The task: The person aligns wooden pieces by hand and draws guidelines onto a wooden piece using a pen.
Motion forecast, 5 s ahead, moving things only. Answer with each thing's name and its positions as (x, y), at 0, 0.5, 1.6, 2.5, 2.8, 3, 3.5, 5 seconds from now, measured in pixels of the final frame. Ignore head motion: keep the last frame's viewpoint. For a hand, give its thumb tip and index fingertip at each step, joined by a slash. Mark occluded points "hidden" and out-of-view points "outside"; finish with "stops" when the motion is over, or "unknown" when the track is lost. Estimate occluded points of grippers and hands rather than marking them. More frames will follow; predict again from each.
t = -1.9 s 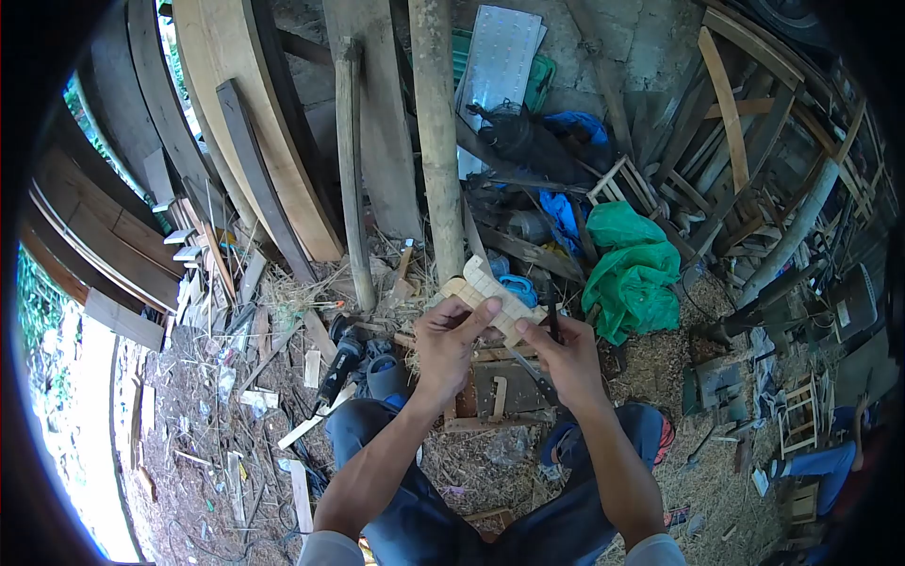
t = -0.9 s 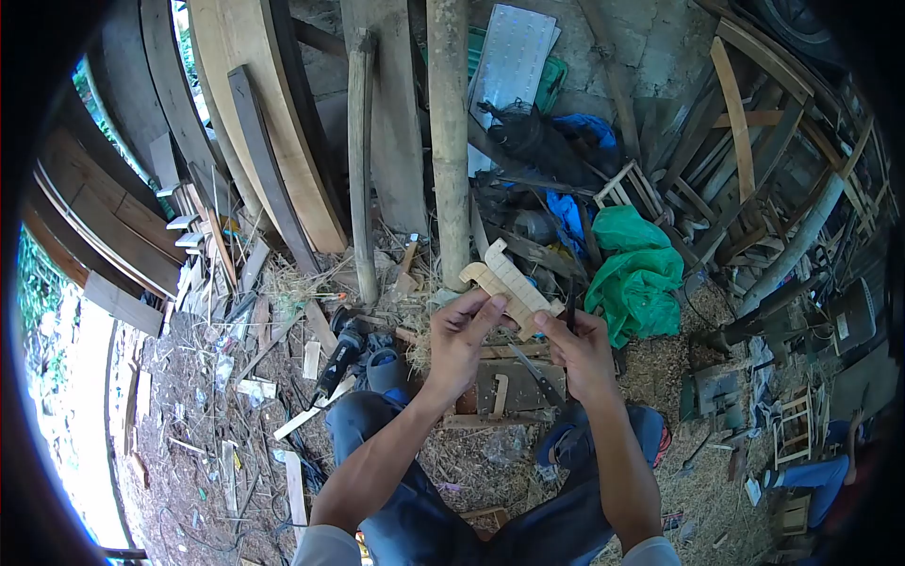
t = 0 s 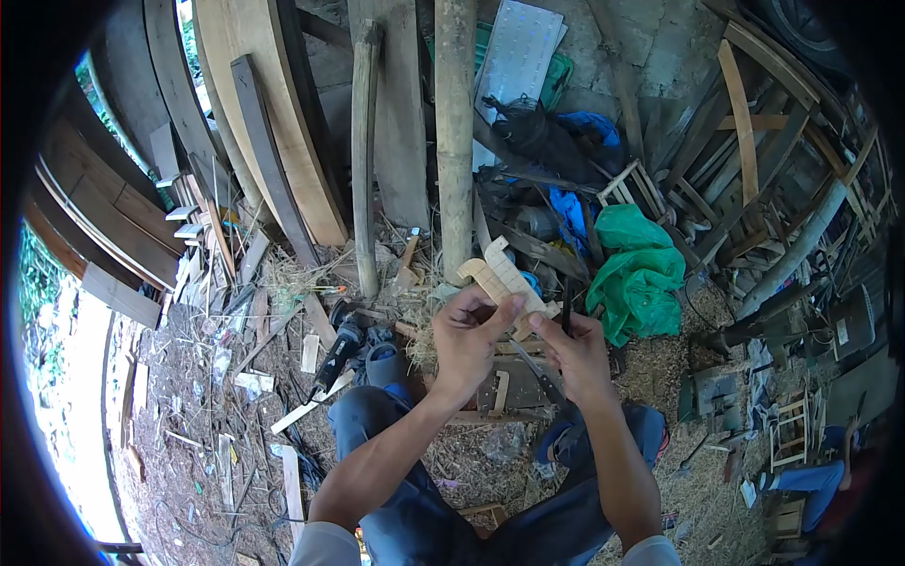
black pen: (567, 308) (635, 297) (600, 342) (602, 344) (601, 345) (603, 345) (604, 346) (611, 349)
right hand: (535, 316)/(536, 334) (615, 284)/(583, 297) (551, 318)/(544, 305) (555, 317)/(547, 305) stops

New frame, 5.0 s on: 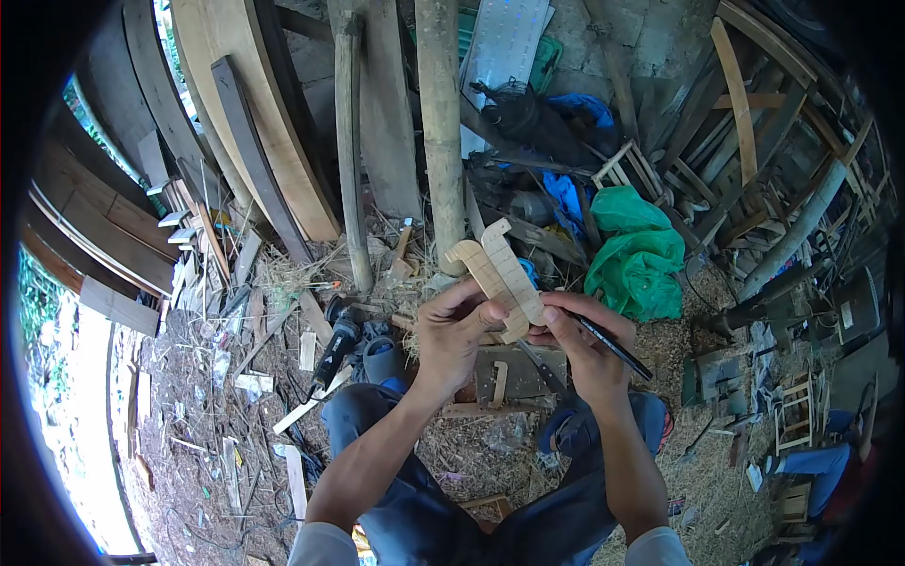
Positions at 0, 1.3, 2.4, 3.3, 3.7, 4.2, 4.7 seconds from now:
black pen: (608, 341) (601, 343) (581, 339) (575, 360) (581, 364) (576, 364) (571, 364)
left hand: (501, 309)/(499, 276) (502, 298)/(503, 278) (516, 306)/(516, 289) (514, 307)/(514, 293) stops
right hand: (553, 312)/(544, 298) (548, 315)/(541, 300) (554, 321)/(567, 301) (535, 330)/(549, 321) (540, 334)/(554, 326) unknown

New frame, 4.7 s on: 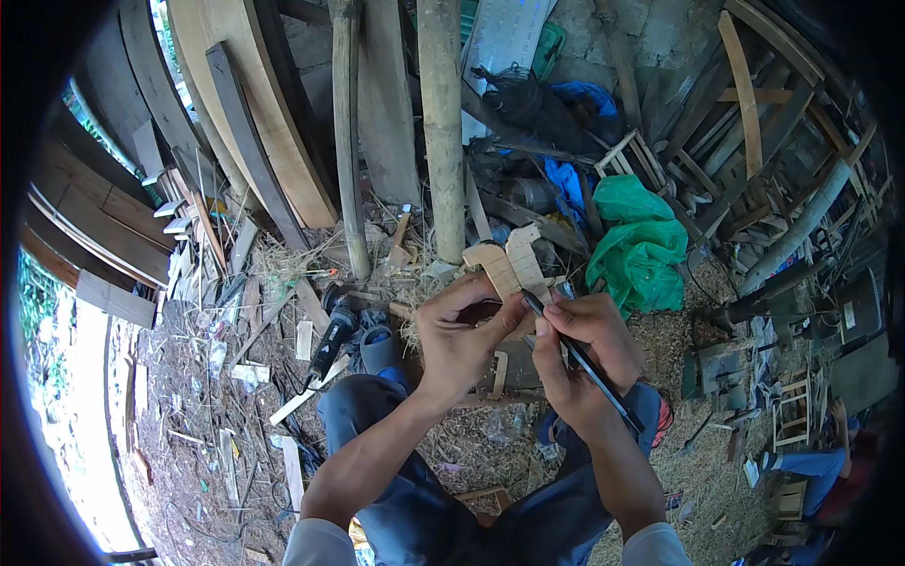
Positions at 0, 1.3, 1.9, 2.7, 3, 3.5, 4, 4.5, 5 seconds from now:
pale curved wooden piece: (529, 276) (528, 274) (529, 274) (529, 273) (527, 272) (527, 271) (530, 276) (534, 280) (505, 261)
tan curved wooden piece: (506, 286) (505, 284) (506, 284) (506, 283) (505, 282) (506, 281) (507, 283) (510, 286) (484, 274)
black pen: (581, 359) (584, 358) (583, 359) (583, 359) (587, 357) (591, 355) (609, 335) (630, 328) (611, 319)
left hand: (522, 301)/(521, 288) (523, 301)/(519, 288) (522, 301)/(521, 287) (521, 301)/(521, 287) (522, 299)/(521, 286) (524, 298)/(522, 283) (528, 298)/(525, 283) (531, 303)/(530, 286) (499, 278)/(498, 268)
right hand: (541, 325)/(554, 316) (544, 324)/(558, 313) (544, 323)/(555, 314) (544, 323)/(556, 313) (547, 323)/(561, 313) (553, 320)/(567, 310) (574, 294)/(578, 275) (594, 286)/(584, 270) (566, 281)/(552, 272)

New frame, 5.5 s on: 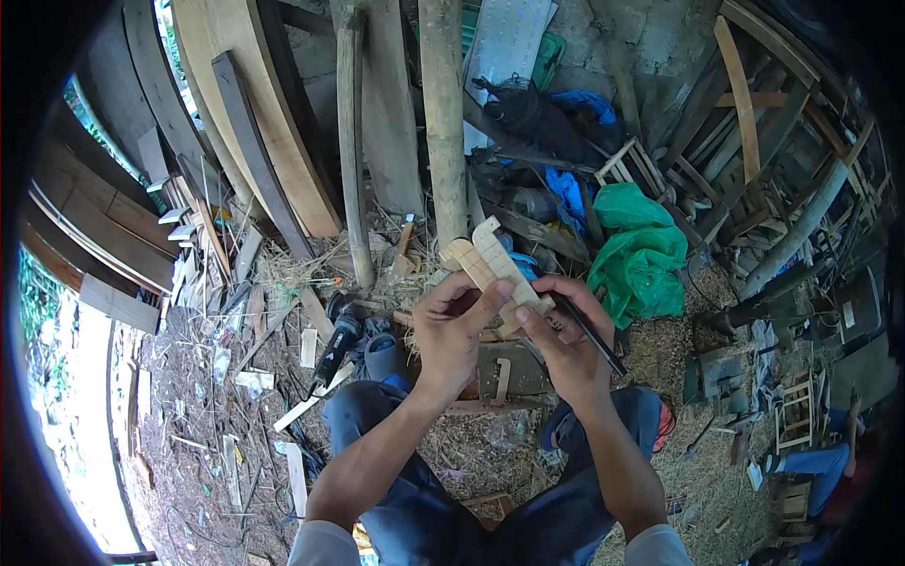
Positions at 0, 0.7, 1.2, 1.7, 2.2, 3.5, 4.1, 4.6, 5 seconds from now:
pale curved wooden piece: (506, 270) (511, 309) (519, 354) (506, 300) (503, 295) (503, 296) (498, 298) (494, 296) (452, 273)
tan curved wooden piece: (485, 282) (499, 318) (518, 373) (528, 306) (525, 293) (524, 291) (520, 292) (515, 288) (474, 263)
black pen: (588, 333) (601, 312) (579, 320) (591, 330) (585, 342) (586, 341) (588, 338) (585, 337) (568, 350)
left hand: (504, 288)/(502, 278) (463, 262)/(461, 248) (511, 372)/(506, 359) (519, 318)/(515, 317) (518, 316)/(520, 303) (519, 315)/(520, 301) (516, 317)/(516, 302) (516, 312)/(517, 299) (475, 278)/(476, 279)
right hand: (526, 311)/(535, 283) (543, 327)/(545, 305) (546, 358)/(535, 335) (551, 306)/(545, 290) (534, 318)/(539, 292) (533, 316)/(537, 287) (535, 315)/(533, 288) (533, 311)/(533, 283) (543, 325)/(550, 311)

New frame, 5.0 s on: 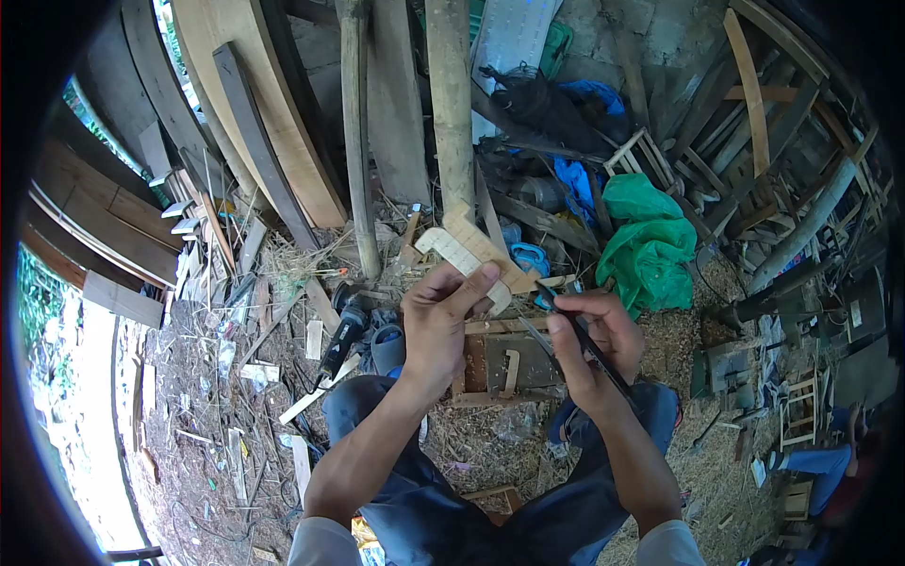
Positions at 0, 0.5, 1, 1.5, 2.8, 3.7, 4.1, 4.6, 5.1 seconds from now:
black pen: (585, 344) (601, 333) (605, 338) (604, 337) (584, 355) stops
right hand: (560, 318)/(567, 304) (567, 299)/(574, 278) (562, 307)/(572, 295) (559, 306)/(569, 294) (535, 326)/(547, 315) stops

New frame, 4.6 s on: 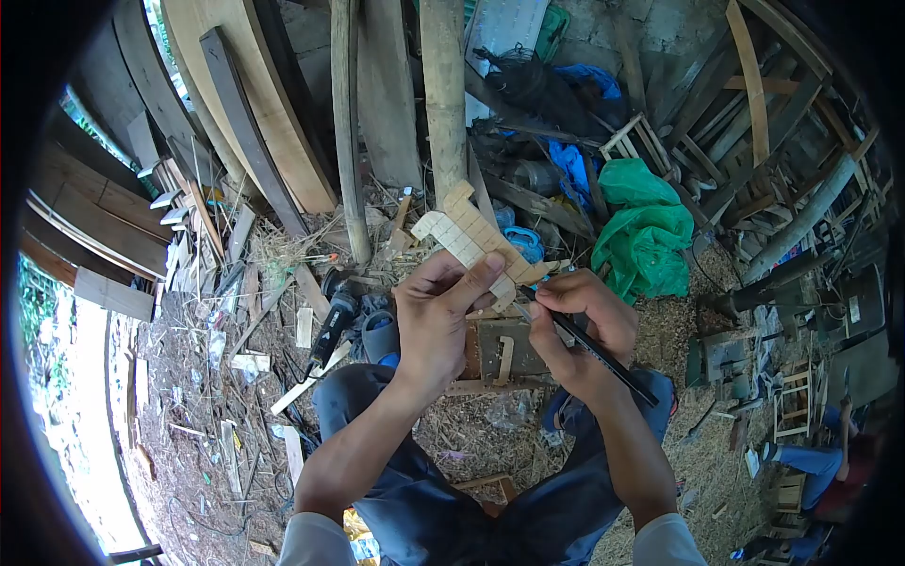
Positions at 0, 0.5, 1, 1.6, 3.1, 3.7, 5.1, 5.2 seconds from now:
pale curved wooden piece: (467, 253) (468, 254) (472, 255) (473, 256) (486, 255) (487, 255) (489, 266) (490, 265)
tan curved wooden piece: (492, 242) (494, 243) (496, 242) (497, 243) (509, 245) (507, 243) (510, 250) (510, 250)
black pen: (587, 344) (588, 344) (588, 343) (586, 343) (599, 329) (591, 327) (613, 331) (610, 348)
left hand: (494, 256)/(494, 261) (494, 258)/(493, 265) (497, 263)/(499, 260) (499, 266)/(500, 258) (509, 269)/(509, 262) (505, 263)/(507, 256) (500, 253)/(508, 249) (500, 253)/(508, 251)
right hand: (535, 311)/(550, 302) (535, 312)/(548, 300) (534, 309)/(547, 297) (533, 310)/(544, 296) (545, 279)/(543, 261) (530, 293)/(540, 257) (581, 282)/(591, 258) (577, 298)/(589, 281)

